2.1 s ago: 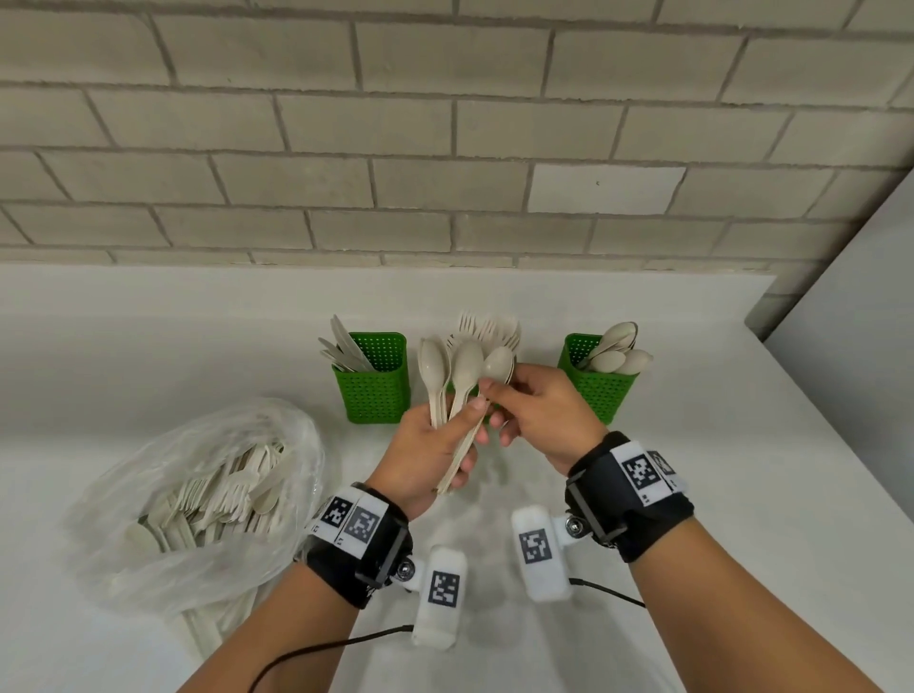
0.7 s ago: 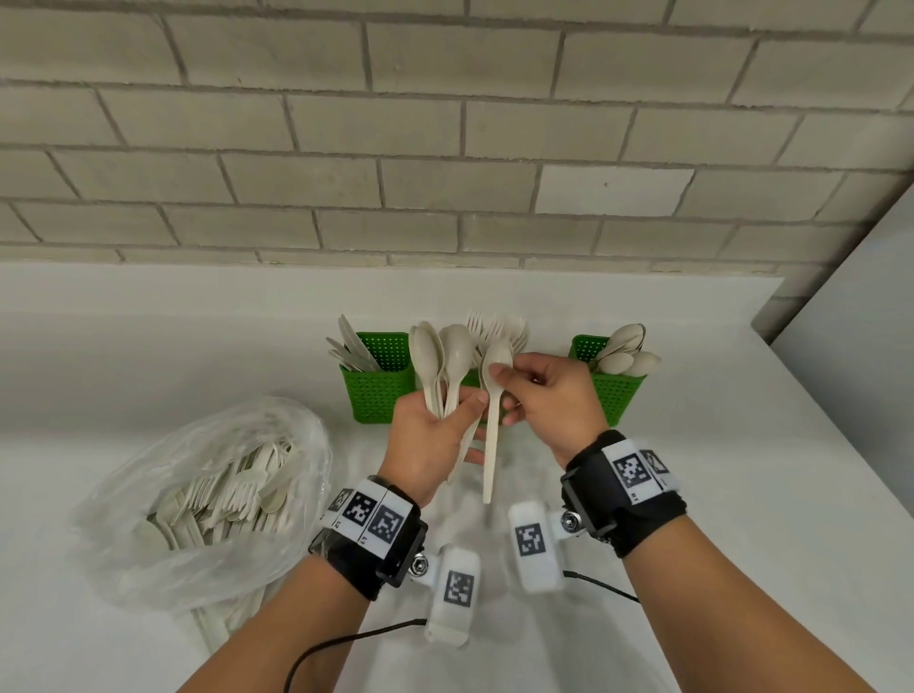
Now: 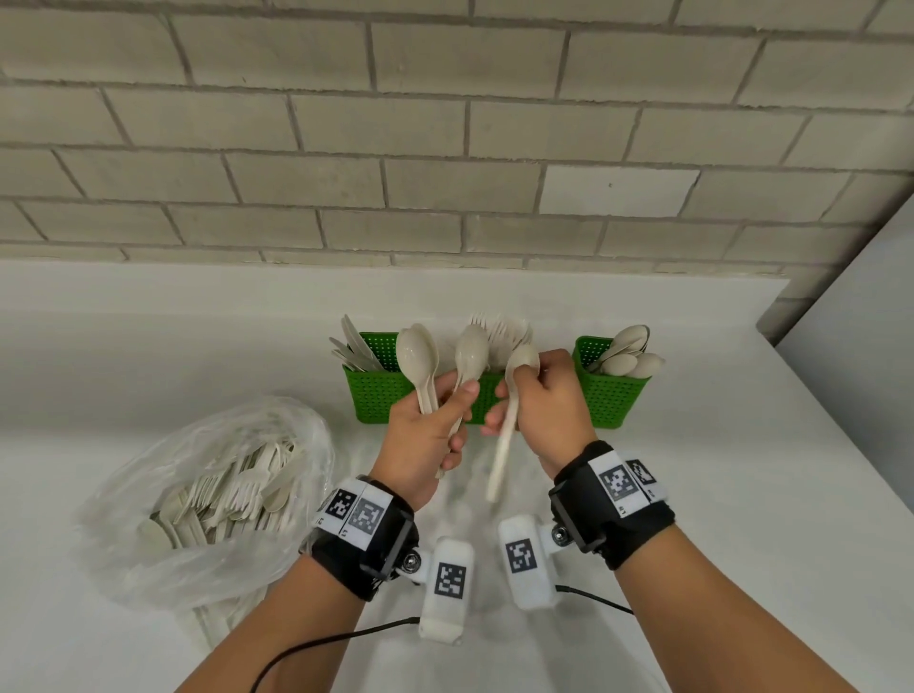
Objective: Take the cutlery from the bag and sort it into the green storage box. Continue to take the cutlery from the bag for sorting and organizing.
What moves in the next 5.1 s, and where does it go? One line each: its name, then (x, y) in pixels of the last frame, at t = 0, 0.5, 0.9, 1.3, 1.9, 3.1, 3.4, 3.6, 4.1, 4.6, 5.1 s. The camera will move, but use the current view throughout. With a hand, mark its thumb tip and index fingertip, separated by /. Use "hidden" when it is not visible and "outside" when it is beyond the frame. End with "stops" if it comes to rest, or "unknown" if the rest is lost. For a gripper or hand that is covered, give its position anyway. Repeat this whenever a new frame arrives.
bunch of white plastic spoons: (443, 380) (450, 385) (463, 385) (451, 380) (456, 384) (540, 391) (529, 398) (529, 399) (594, 352) (633, 324) (610, 344)
left hand: (473, 384)/(476, 383) (469, 381)/(485, 392) (479, 389)/(491, 413) (465, 385)/(480, 398) (485, 390)/(502, 419) (466, 375)/(494, 382) (482, 381)/(479, 435) (499, 395)/(511, 390) (620, 290)/(622, 254) (624, 271)/(633, 265) (603, 331)/(590, 289)
right hand: (520, 364)/(516, 366) (487, 360)/(485, 369) (495, 364)/(494, 374) (550, 350)/(540, 339) (525, 332)/(517, 357) (499, 356)/(507, 358) (485, 391)/(485, 377) (499, 360)/(496, 373) (567, 310)/(562, 278) (606, 317)/(597, 286) (601, 363)/(599, 302)

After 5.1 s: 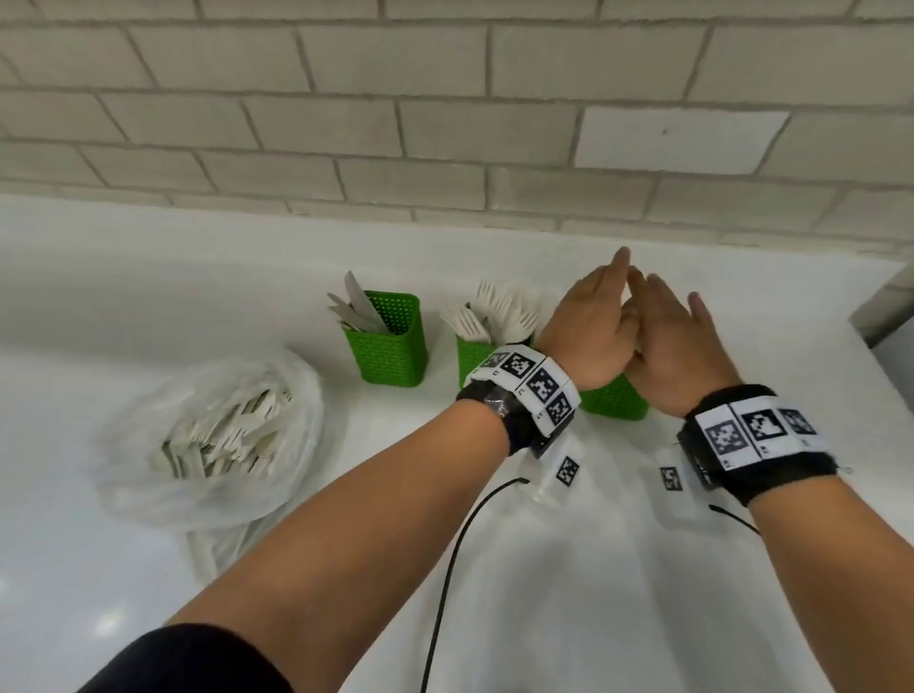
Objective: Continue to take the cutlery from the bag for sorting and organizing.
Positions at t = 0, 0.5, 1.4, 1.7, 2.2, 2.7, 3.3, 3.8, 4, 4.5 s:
clear plastic bag of cutlery: (214, 443) (214, 443) (196, 466) (206, 461) (202, 459) (204, 452) (201, 466) stops
bunch of mixed plastic cutlery: hidden hidden hidden hidden (218, 444) (200, 352) (204, 365) (232, 354) (242, 351) (235, 380)
left hand: (623, 310)/(617, 259) (236, 391)/(229, 358) (172, 361)/(172, 382) (174, 367)/(184, 378) (167, 374)/(159, 390) (161, 374)/(147, 390) (236, 427)/(233, 367) (215, 417)/(222, 347) (211, 407)/(237, 347) (255, 388)/(248, 352)
right hand: (620, 346)/(628, 275) (314, 386)/(294, 380) (218, 442)/(209, 435) (199, 447)/(208, 444) (231, 452)/(212, 425) (189, 377)/(180, 353) (199, 396)/(187, 359) (226, 359)/(232, 338) (216, 362)/(238, 341) (221, 414)/(239, 371)

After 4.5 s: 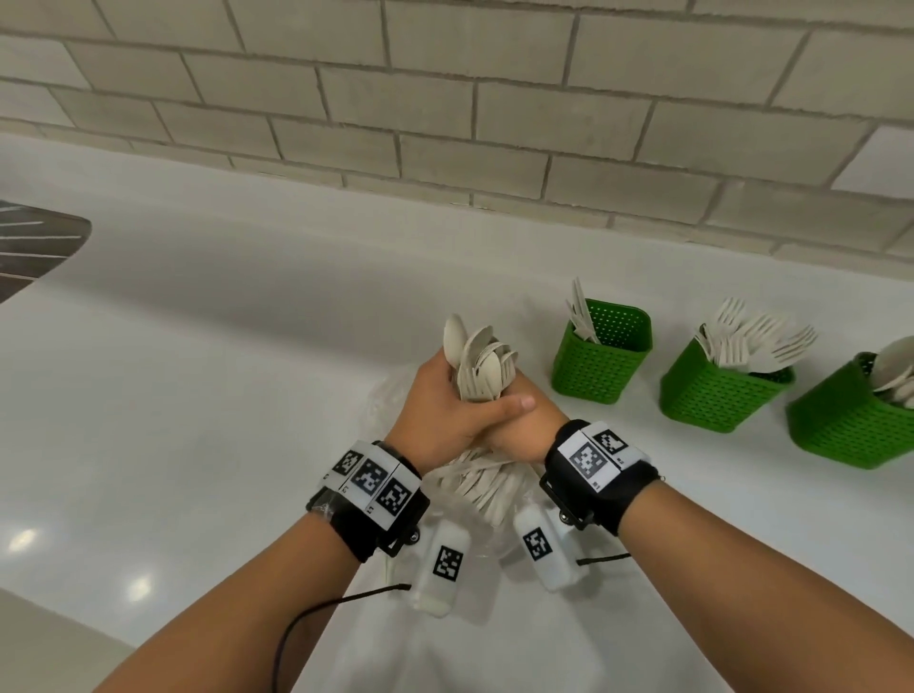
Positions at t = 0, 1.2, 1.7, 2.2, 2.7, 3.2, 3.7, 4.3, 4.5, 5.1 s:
bunch of mixed plastic cutlery: (481, 383) (753, 480) (788, 469) (751, 466) (689, 449) (704, 445) (686, 444) (694, 451) (699, 448) (623, 383)
white plastic spoon: hidden hidden (742, 558) (698, 558) (668, 542) (681, 543) (680, 541) (681, 545) (679, 542) (664, 434)
left hand: (527, 397)/(503, 356) (767, 521)/(777, 486) (841, 508)/(851, 492) (805, 486)/(802, 477) (736, 448)/(747, 464) (747, 449)/(764, 455) (743, 439)/(758, 459) (738, 433)/(768, 453) (747, 429)/(761, 451) (628, 326)/(662, 356)
right hand: (460, 417)/(465, 372) (754, 550)/(752, 531) (820, 448)/(851, 428) (791, 442)/(781, 451) (856, 410)/(826, 431) (762, 418)/(762, 435) (847, 384)/(825, 415) (787, 396)/(759, 406) (762, 414)/(776, 411) (762, 453)/(780, 429)

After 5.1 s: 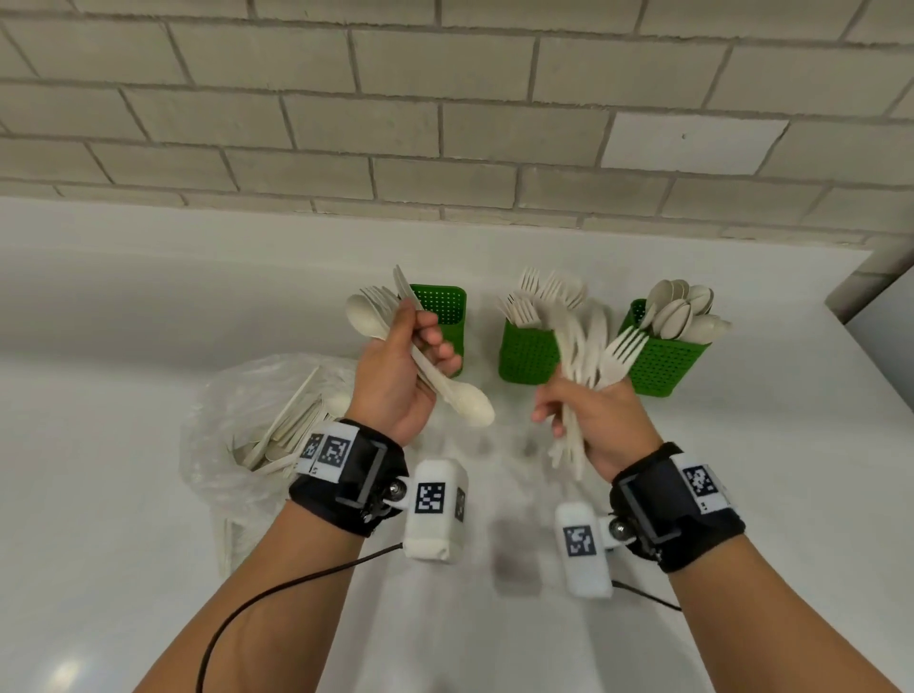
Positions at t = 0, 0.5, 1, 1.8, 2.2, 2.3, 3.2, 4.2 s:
bunch of mixed plastic cutlery: (407, 350) (389, 326) (471, 388) (510, 379) (505, 404) (503, 408) (494, 393) (433, 376)
white plastic spoon: (448, 389) (509, 359) (502, 399) hidden hidden hidden hidden hidden
left hand: (407, 299)/(432, 321) (422, 312)/(450, 324) (501, 386)/(527, 415) (550, 400)/(543, 368) (541, 433)/(540, 395) (538, 426)/(535, 401) (523, 411)/(518, 394) (467, 369)/(483, 363)
right hand: (537, 392)/(545, 369) (563, 369)/(573, 356) (556, 378)/(548, 364) (486, 424)/(483, 383) (493, 441)/(488, 419) (490, 447)/(485, 424) (539, 339)/(543, 331) (578, 219)/(570, 197)

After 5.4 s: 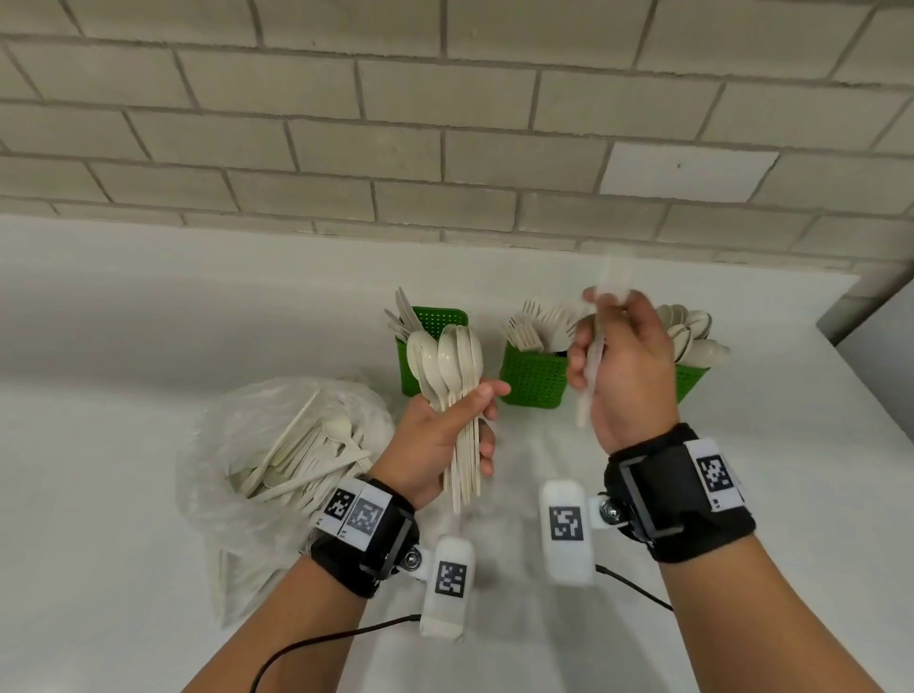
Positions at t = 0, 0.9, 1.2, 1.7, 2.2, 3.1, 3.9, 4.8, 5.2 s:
bunch of mixed plastic cutlery: (456, 397) (482, 403) (482, 400) (484, 399) (482, 399) (457, 395) (488, 390) (473, 391) (479, 392)
bunch of white plastic forks: (597, 343) (557, 370) (574, 372) (573, 364) (562, 357) (652, 311) (596, 333) (527, 367) (527, 359)
left hand: (491, 385)/(507, 390) (532, 420)/(532, 388) (502, 393)/(516, 394) (510, 400)/(516, 400) (514, 411)/(516, 411) (475, 409)/(486, 404) (517, 385)/(518, 418) (513, 391)/(509, 382) (514, 400)/(516, 387)
right hand: (601, 300)/(583, 307) (510, 379)/(522, 381) (558, 354)/(546, 353) (522, 347)/(537, 344) (512, 366)/(522, 349) (602, 297)/(612, 298) (554, 323)/(554, 326) (515, 370)/(505, 370) (510, 356)/(506, 395)

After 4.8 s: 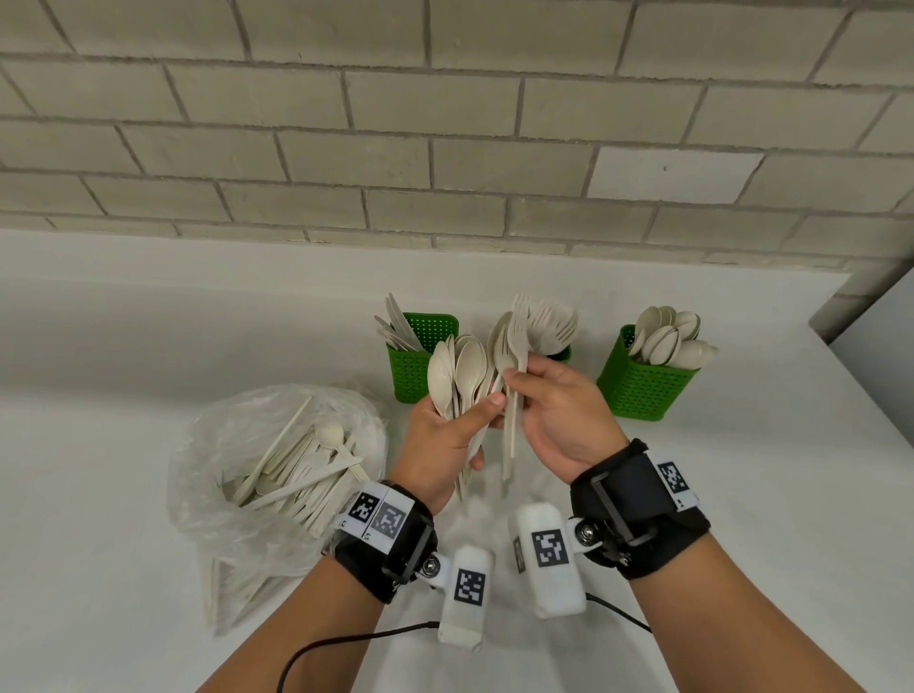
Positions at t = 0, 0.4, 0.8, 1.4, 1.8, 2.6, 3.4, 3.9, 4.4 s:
bunch of mixed plastic cutlery: (461, 396) (467, 396) (437, 382) (463, 378) (471, 387) (458, 365) (469, 371) (479, 373) (479, 374)
bunch of white plastic forks: (514, 372) (515, 364) (537, 363) (501, 396) (510, 413) (555, 333) (529, 328) hidden hidden
white plastic spoon: hidden hidden hidden hidden hidden hidden (568, 328) (552, 349) (569, 345)
left hand: (500, 395)/(497, 386) (503, 404)/(504, 391) (467, 377)/(472, 384) (500, 389)/(498, 393) (504, 401)/(506, 395) (486, 355)/(501, 364) (496, 367)/(503, 368) (488, 355)/(513, 381) (498, 365)/(510, 380)
right hand: (503, 375)/(492, 375) (497, 361)/(495, 399) (522, 359)/(512, 371) (489, 414)/(478, 406) (497, 441)/(497, 438) (554, 336)/(557, 317) (545, 314)/(537, 323) (512, 330)/(512, 362) (511, 336)/(519, 311)

